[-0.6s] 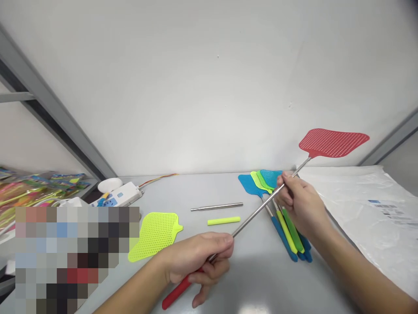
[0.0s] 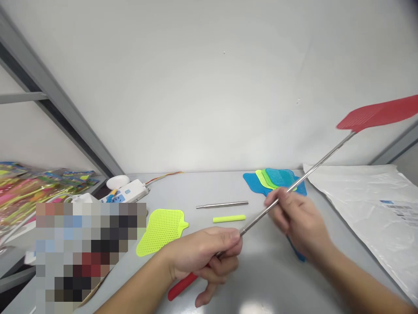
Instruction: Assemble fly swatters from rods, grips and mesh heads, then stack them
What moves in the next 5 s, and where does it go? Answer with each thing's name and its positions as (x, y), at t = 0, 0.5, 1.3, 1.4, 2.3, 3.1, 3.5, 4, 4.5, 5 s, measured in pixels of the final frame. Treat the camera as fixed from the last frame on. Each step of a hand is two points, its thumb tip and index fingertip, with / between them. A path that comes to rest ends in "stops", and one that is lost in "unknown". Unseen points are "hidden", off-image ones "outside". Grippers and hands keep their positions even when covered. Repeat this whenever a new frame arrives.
red telescopic fly swatter: (289, 190) (302, 198) (311, 197) (313, 200) (313, 199) (321, 197) (314, 189) (314, 190) (330, 200) (304, 207)
left hand: (241, 232)/(228, 255) (245, 246)/(234, 276) (242, 241)/(225, 266) (240, 241)/(220, 264) (227, 233)/(207, 249) (245, 235)/(232, 263) (245, 237)/(233, 261) (246, 241)/(232, 267) (239, 237)/(220, 259) (244, 238)/(227, 261)
right hand: (284, 187)/(268, 203) (278, 201)/(267, 219) (280, 198)/(266, 215) (280, 200)/(266, 220) (291, 190)/(277, 209) (282, 199)/(258, 206) (315, 174)/(282, 176) (285, 191)/(262, 196) (325, 178)/(285, 182) (276, 198)/(251, 209)

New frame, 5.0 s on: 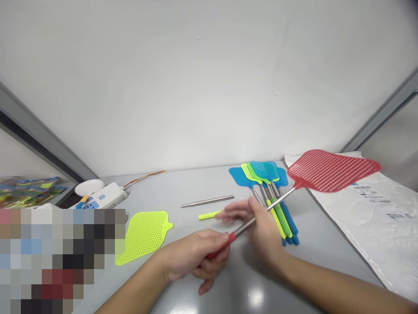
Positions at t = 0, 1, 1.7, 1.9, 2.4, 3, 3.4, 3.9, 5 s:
red telescopic fly swatter: (282, 197) (261, 215) (243, 197) (243, 198) (242, 201) (230, 208) (251, 192) (266, 194) (261, 195)
left hand: (227, 233)/(210, 259) (228, 237)/(211, 260) (220, 220)/(209, 245) (217, 220)/(206, 246) (218, 224)/(214, 251) (227, 231)/(239, 241) (222, 255)/(226, 263) (228, 272)/(230, 274) (229, 262)/(228, 263)
right hand: (257, 190)/(233, 203) (245, 199)/(216, 213) (282, 167)/(273, 169) (284, 170)/(272, 167) (266, 176)/(256, 182) (228, 217)/(231, 226) (251, 198)/(259, 207) (263, 187)/(274, 193) (260, 197)/(269, 200)

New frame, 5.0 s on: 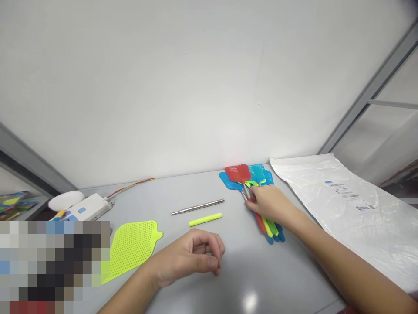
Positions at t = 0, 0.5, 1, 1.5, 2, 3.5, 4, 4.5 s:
telescopic metal rod: (198, 207) (198, 207) (198, 207) (198, 207) (208, 191) (214, 208) (227, 202) (217, 229)
neon green handle grip: (206, 219) (206, 219) (206, 219) (206, 223) (207, 227) (219, 235) (204, 234) (180, 231)
left hand: (219, 265)/(219, 267) (217, 263)/(219, 263) (218, 259)/(219, 262) (212, 239)/(215, 233) (203, 231)/(201, 230) (224, 237)/(218, 247) (212, 229)/(206, 244) (160, 194)/(177, 205)
right hand: (249, 199)/(257, 201) (257, 197)/(262, 201) (251, 196)/(260, 200) (212, 209)/(215, 211) (205, 191)/(207, 193) (209, 214)/(200, 209) (228, 187)/(223, 203) (221, 231)/(228, 242)

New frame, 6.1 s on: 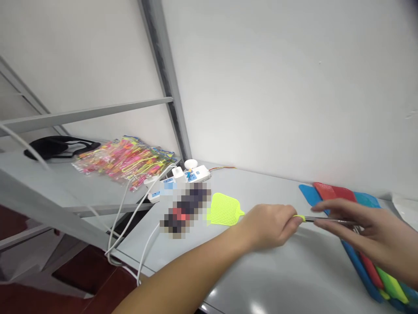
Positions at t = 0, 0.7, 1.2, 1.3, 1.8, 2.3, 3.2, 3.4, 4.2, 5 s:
neon green mesh swatter head: (225, 209) (220, 209) (272, 244) (273, 247) (326, 204) (397, 188) (375, 185) (370, 186) (352, 189) (350, 187)
telescopic metal rod: (323, 221) (244, 161) (271, 177) (277, 181) (280, 182) (313, 221) (311, 215) (310, 214) (309, 214) (305, 214)
neon green handle grip: (291, 219) (245, 183) (265, 202) (270, 204) (274, 206) (290, 230) hidden hidden hidden hidden
left hand: (297, 219)/(297, 224) (253, 178)/(254, 180) (289, 200)/(279, 204) (294, 204)/(282, 210) (295, 204)/(283, 214) (308, 230)/(302, 249) (301, 218)/(304, 243) (302, 219)/(302, 242) (303, 220)/(304, 238) (302, 219)/(298, 239)
right hand: (325, 213)/(321, 197) (242, 226)/(232, 227) (275, 244)/(276, 228) (274, 247)/(276, 224) (333, 205)/(322, 201) (395, 200)/(378, 202) (370, 197)/(356, 209) (365, 196)/(354, 209) (352, 194)/(348, 205) (349, 193)/(351, 225)

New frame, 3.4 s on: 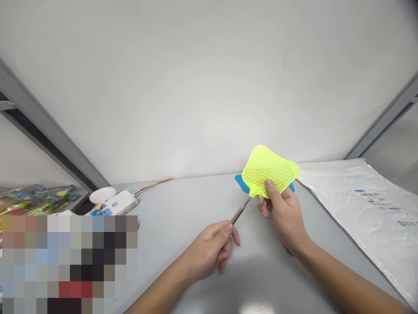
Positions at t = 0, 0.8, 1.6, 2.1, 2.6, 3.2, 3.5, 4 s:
neon green mesh swatter head: (268, 172) (261, 176) (257, 177) (242, 195) (248, 188) (280, 168) (296, 157) (339, 146)
telescopic metal rod: (239, 213) (239, 212) (235, 214) (224, 250) (228, 244) (245, 232) (255, 224) (264, 217)
neon green handle grip: hidden hidden hidden (209, 298) (204, 310) (205, 308) outside (186, 308)
left hand: (233, 222)/(238, 246) (234, 222)/(240, 238) (232, 222)/(234, 244) (232, 223)/(245, 239) (238, 223)/(239, 247) (245, 234)/(244, 259) (250, 238)/(243, 264) (244, 241)/(235, 266)
right hand: (267, 182)/(264, 195) (261, 181)/(262, 192) (257, 183)/(264, 211) (235, 211)/(248, 234) (246, 195)/(260, 213) (245, 201)/(246, 224) (266, 180)/(268, 202) (295, 158)/(296, 177)

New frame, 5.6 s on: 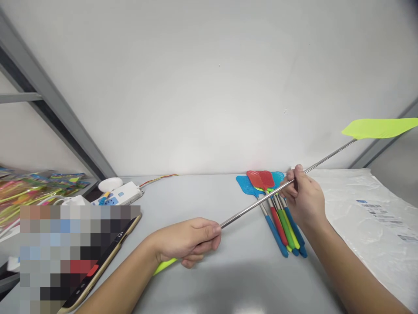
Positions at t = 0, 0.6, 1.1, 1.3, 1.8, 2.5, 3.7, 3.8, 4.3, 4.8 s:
neon green mesh swatter head: (381, 128) (390, 120) (386, 121) (385, 122) (381, 123) (347, 155) (269, 184) (271, 183) (266, 173) (273, 169)
telescopic metal rod: (278, 189) (294, 182) (304, 181) (305, 183) (307, 182) (275, 194) (235, 210) (235, 210) (235, 207) (286, 199)
neon green handle grip: (168, 263) (165, 260) (208, 220) (209, 219) (225, 222) (224, 223) (223, 221) (223, 221) (214, 234) (302, 242)
left hand: (221, 225)/(212, 247) (221, 226)/(214, 248) (214, 218)/(207, 232) (215, 218)/(211, 230) (231, 220)/(231, 235) (227, 219)/(227, 237) (226, 215)/(224, 234) (225, 216)/(223, 234) (225, 213)/(229, 235) (222, 226)/(227, 231)
right hand: (298, 165)/(288, 179) (284, 174)/(276, 190) (306, 168)/(298, 179) (305, 173)/(291, 175) (254, 195)/(235, 193) (257, 191)/(239, 185) (277, 180)/(268, 176) (278, 180)/(268, 175) (228, 214)/(223, 218) (282, 205)/(296, 219)

